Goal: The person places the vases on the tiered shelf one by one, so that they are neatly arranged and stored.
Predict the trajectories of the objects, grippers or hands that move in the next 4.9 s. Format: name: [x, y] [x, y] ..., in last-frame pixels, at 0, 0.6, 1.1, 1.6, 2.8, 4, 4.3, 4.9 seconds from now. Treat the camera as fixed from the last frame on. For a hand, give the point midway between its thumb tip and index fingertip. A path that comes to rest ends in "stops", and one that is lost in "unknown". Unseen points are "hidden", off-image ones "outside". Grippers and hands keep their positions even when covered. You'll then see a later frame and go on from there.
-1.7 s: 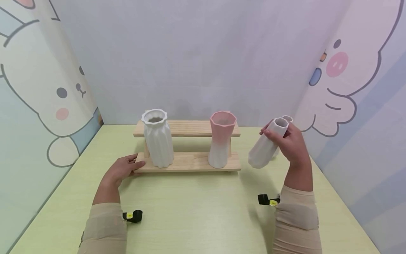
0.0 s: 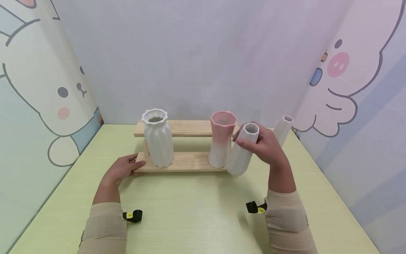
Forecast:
slim white ribbed vase: [242, 150] [236, 152] [226, 156] [221, 158] [201, 154] [188, 136] [186, 133] [186, 123]
right hand: [240, 139] [234, 142] [222, 147] [214, 148] [195, 142] [179, 118] [178, 114] [177, 101]

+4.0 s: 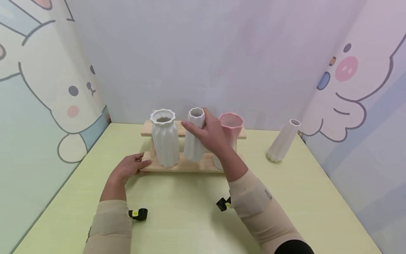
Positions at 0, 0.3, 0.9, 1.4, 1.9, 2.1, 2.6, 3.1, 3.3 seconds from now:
slim white ribbed vase: [195, 136] [193, 134] [193, 123] [192, 119] [190, 112] [189, 110] [187, 109] [183, 107] [181, 107]
right hand: [187, 119] [186, 115] [186, 102] [185, 96] [184, 88] [183, 87] [180, 84] [174, 83] [173, 83]

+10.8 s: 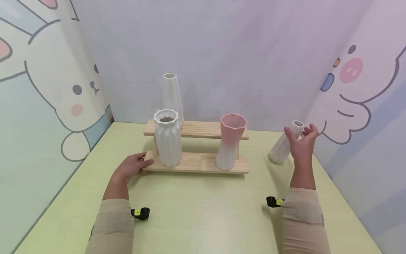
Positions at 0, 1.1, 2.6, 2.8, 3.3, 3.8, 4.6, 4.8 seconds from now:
slim white ribbed vase: [284, 143] [289, 140] [289, 127] [288, 128] [284, 123] [276, 118] [261, 112] [257, 111]
right hand: [304, 125] [294, 131] [290, 119] [288, 120] [284, 114] [275, 109] [260, 102] [257, 101]

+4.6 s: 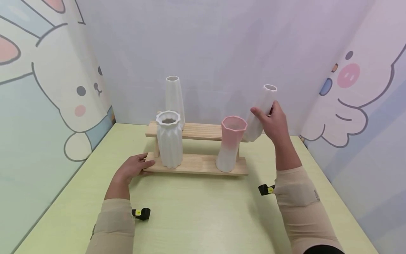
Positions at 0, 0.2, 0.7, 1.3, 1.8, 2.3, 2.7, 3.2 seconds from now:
slim white ribbed vase: [260, 114] [256, 113] [249, 110] [243, 108] [239, 106] stops
right hand: [260, 105] [257, 104] [248, 102] [241, 101] [236, 101] stops

